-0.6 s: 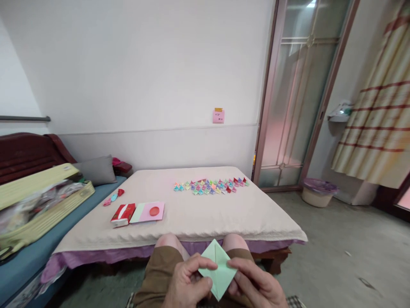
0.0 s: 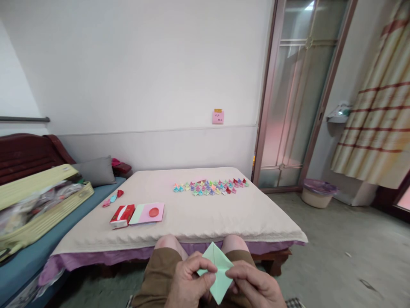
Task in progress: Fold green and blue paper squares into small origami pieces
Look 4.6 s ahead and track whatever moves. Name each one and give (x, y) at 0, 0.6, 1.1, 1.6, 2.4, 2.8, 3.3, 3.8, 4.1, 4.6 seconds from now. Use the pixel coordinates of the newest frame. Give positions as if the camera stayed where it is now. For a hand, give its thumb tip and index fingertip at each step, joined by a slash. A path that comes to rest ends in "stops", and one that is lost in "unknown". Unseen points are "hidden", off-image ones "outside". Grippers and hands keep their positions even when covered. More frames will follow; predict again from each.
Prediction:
light green origami paper: (216, 271) (218, 260) (216, 263) (222, 271) (222, 277) (221, 287) (227, 278) (223, 301) (213, 304) (212, 303)
left hand: (214, 275)/(216, 275) (217, 266)/(221, 268) (216, 269)/(207, 252) (218, 271)/(205, 246) (215, 266)/(211, 278) (218, 272)/(206, 287) (222, 285)/(220, 293) (214, 282)/(207, 289) (213, 274)/(205, 281) (211, 273)/(203, 266)
right hand: (234, 277)/(228, 279) (222, 260)/(224, 268) (229, 262)/(225, 265) (219, 272)/(218, 275) (219, 276)/(220, 283) (216, 282)/(215, 285) (222, 275)/(224, 281) (219, 286)/(225, 289) (220, 288)/(231, 299) (222, 294)/(220, 300)

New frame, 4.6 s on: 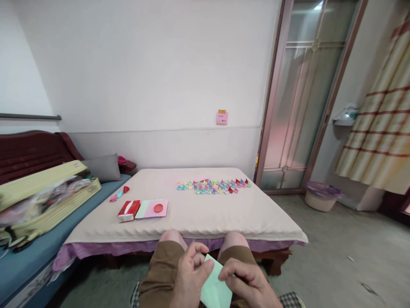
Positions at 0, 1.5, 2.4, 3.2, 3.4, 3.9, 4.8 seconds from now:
light green origami paper: (215, 284) (213, 273) (217, 279) (218, 285) (221, 286) (221, 285) (221, 289)
left hand: (215, 259)/(207, 254) (214, 275)/(217, 276) (217, 278)/(220, 281) (219, 283)/(220, 288) (217, 283)/(218, 285) (218, 278)/(217, 285) (224, 287)/(215, 288)
right hand: (224, 277)/(223, 282) (226, 270)/(226, 277) (229, 274)/(231, 281) (223, 278)/(227, 293) (227, 276)/(231, 292) (229, 277)/(232, 291) (227, 280)/(230, 296)

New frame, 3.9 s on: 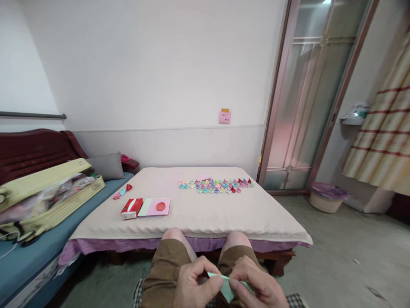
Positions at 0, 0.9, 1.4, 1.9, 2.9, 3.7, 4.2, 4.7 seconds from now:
light green origami paper: (225, 285) (224, 289) (227, 291) (227, 275) (225, 278) (231, 277) stops
left hand: (221, 278)/(220, 284) (228, 287)/(218, 288) (218, 272)/(214, 284) (232, 284)/(228, 290) (224, 282)/(222, 289) (214, 277)/(218, 279) (218, 284)/(220, 284) (216, 281)/(220, 282)
right hand: (232, 277)/(236, 292) (231, 280)/(234, 297) (233, 280)/(237, 296) (233, 267)/(235, 280) (233, 272)/(235, 286) (238, 268)/(242, 280) stops

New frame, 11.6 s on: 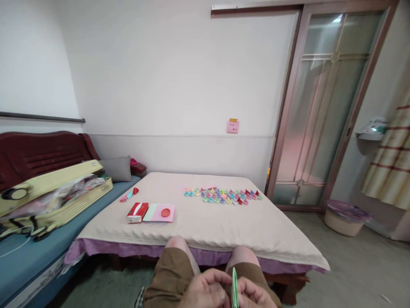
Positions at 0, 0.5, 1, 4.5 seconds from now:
light green origami paper: (234, 288) (235, 295) (230, 297) (228, 287)
left hand: (225, 290)/(231, 284) outside/(230, 293) (229, 294)/(224, 294) (228, 283)/(227, 300)

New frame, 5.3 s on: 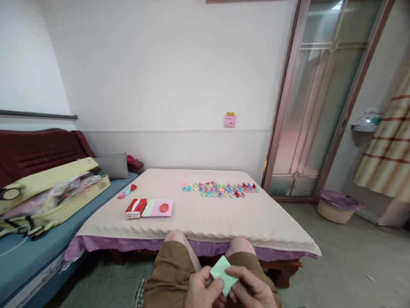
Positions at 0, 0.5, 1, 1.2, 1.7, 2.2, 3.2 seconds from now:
left hand: (226, 275)/(225, 282) (226, 277)/(225, 283) (230, 282)/(228, 289) (233, 285)/(228, 290) (228, 281)/(224, 288) (229, 279)/(226, 293) (226, 279)/(224, 288)

